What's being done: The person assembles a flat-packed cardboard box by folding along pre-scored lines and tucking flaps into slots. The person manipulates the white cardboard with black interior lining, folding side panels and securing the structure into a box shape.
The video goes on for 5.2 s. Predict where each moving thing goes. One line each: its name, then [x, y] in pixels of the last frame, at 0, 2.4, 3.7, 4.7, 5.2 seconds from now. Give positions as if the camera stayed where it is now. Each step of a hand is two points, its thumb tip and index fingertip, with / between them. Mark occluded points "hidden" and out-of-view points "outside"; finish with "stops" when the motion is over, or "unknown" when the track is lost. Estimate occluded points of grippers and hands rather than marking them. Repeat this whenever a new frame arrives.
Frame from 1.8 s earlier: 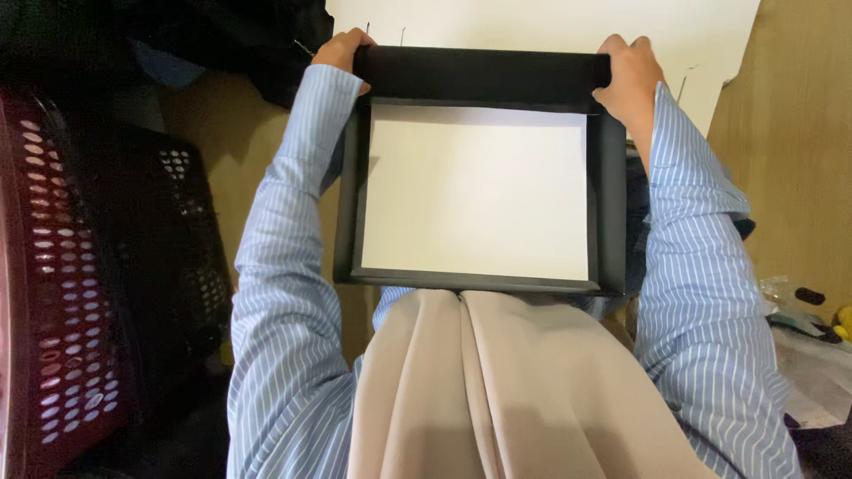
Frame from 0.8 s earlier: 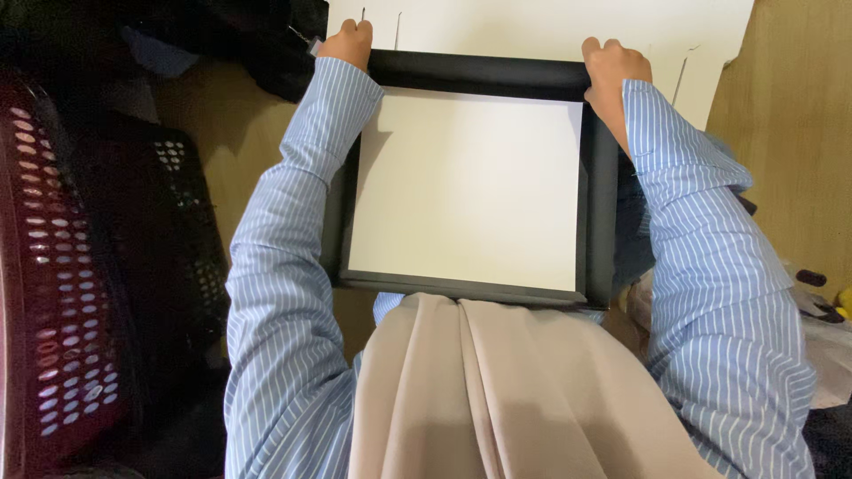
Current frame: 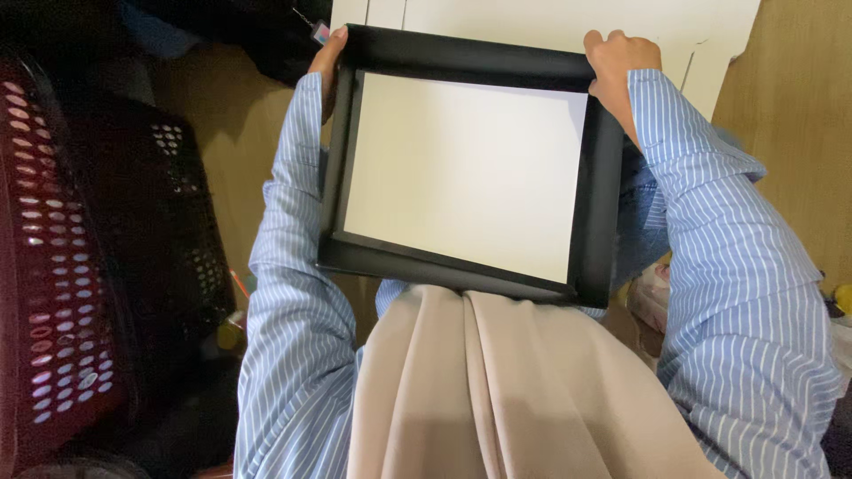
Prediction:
black cardboard box tray with white base: [469, 170] [459, 163] [470, 137] [532, 56] outside
left hand: [340, 32]/[352, 35] [326, 76]/[318, 50] [313, 55]/[317, 42] [291, 11]/outside [394, 41]/[389, 22]
right hand: [600, 84]/[603, 51] [522, 183]/[530, 137] [576, 173]/[598, 102] [648, 140]/[644, 127] outside/[850, 83]

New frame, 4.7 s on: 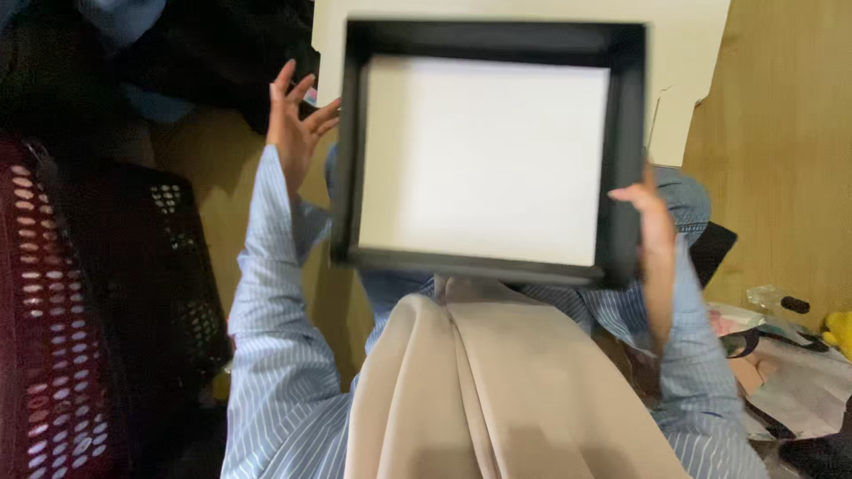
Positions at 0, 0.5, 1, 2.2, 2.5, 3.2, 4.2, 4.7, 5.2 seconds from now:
black cardboard box tray with white base: [486, 157] [792, 9] [792, 101] [806, 76] stops
flat white box blank with black flaps: [672, 47] [672, 47] [672, 47] [523, 15] [526, 13] [532, 8] [529, 17] [518, 18] outside
left hand: [275, 83]/[290, 67] [379, 96]/[373, 79] [379, 96]/[379, 85] [423, 129]/[408, 81] [423, 129]/[408, 80] [423, 124]/[410, 77] [463, 156]/[474, 82] [481, 153]/[501, 113] [434, 87]/[466, 47]
right hand: [628, 191]/[624, 177] [828, 155]/[826, 134] [819, 201]/[832, 197] [735, 37]/[749, 46] [749, 26]/[749, 34] [787, 12]/outside [788, 4]/outside [737, 38]/[753, 7] [777, 36]/outside

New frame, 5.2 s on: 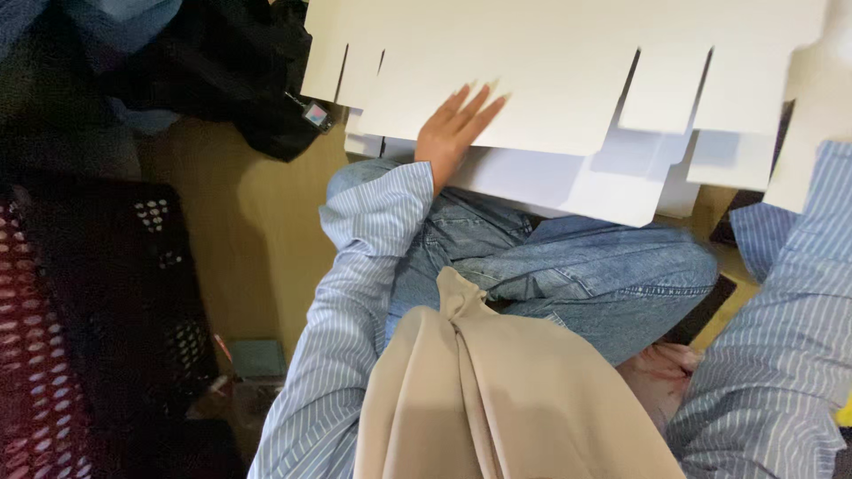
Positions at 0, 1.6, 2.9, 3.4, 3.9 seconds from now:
flat white box blank with black flaps: [546, 33] [715, 54] [556, 45] [543, 28] [541, 32]
left hand: [461, 126]/[501, 94] [428, 71]/[467, 76] [505, 37]/outside [509, 67]/[512, 25] [500, 84]/[506, 39]
right hand: [815, 92]/[850, 55] outside [637, 69]/outside [549, 90]/[568, 50] outside

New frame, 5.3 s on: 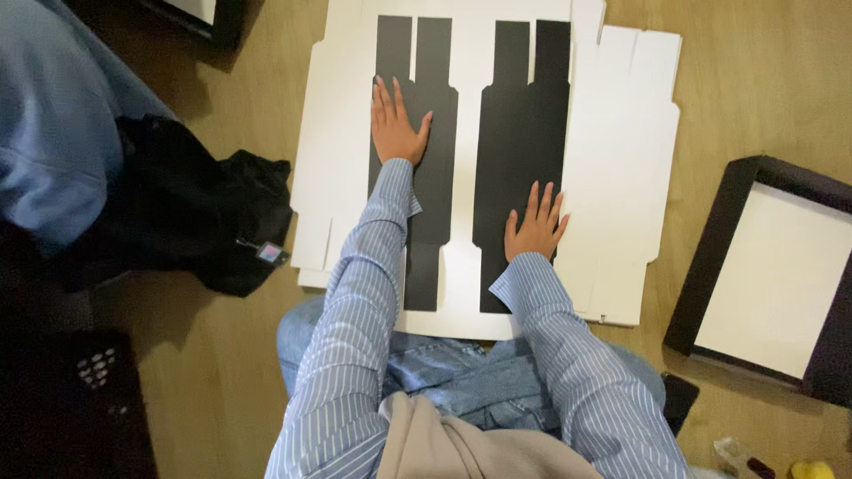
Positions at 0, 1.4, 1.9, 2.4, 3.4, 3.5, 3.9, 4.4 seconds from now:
flat white box blank with black flaps: [469, 166] [465, 159] [462, 164] [478, 183] [475, 186] [477, 189] stops
left hand: [429, 108]/[392, 75] [365, 162]/[377, 156] [457, 262]/[449, 249] [455, 287]/[462, 234] [448, 279]/[468, 207] [448, 280]/[469, 209] [442, 275]/[462, 218] [446, 269]/[459, 224]
right hand: [513, 212]/[537, 183] [589, 150]/[578, 136] [488, 297]/[491, 237] [497, 276]/[478, 212] [501, 284]/[475, 212] [500, 282]/[475, 212] [489, 281]/[470, 223] [486, 277]/[475, 224]

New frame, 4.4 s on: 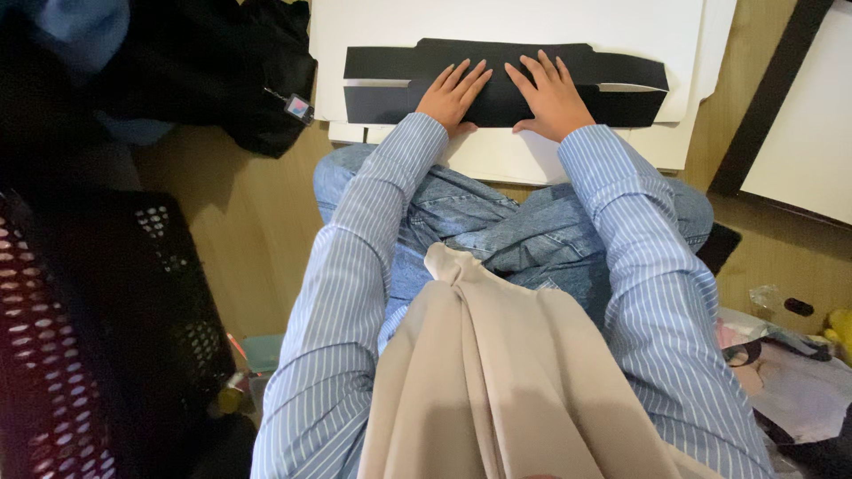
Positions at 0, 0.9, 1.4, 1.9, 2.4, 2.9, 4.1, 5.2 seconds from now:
left hand: [473, 131]/[489, 72] [475, 125]/[485, 77] [473, 125]/[484, 80] [472, 124]/[485, 82] [474, 126]/[486, 85] [468, 122]/[483, 89] [467, 120]/[482, 93] [466, 114]/[464, 108]
right hand: [517, 135]/[508, 68] [517, 127]/[511, 74] [530, 116]/[532, 75] [563, 106]/[566, 76] [585, 106]/[584, 103] [570, 107]/[574, 110] [498, 118]/[506, 114] [480, 115]/[478, 115]

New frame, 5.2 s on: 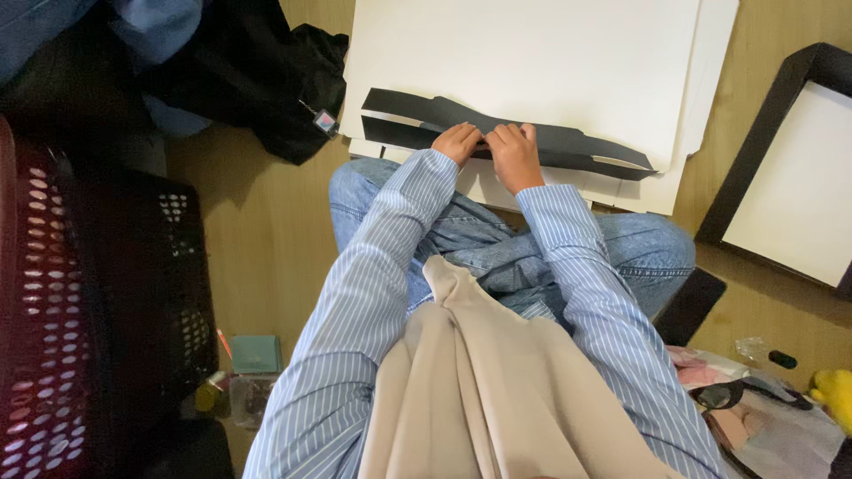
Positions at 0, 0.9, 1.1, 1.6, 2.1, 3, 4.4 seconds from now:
left hand: [478, 142]/[477, 136] [452, 145]/[455, 137] [450, 141]/[450, 138] [434, 144]/[437, 136] [447, 157]/[448, 136] [497, 174]/[498, 129] [497, 163]/[503, 148]
right hand: [491, 142]/[490, 142] [489, 144]/[492, 148] [487, 145]/[491, 149] [488, 147]/[490, 150] [510, 157]/[509, 140] [519, 176]/[520, 134] [519, 163]/[515, 152]

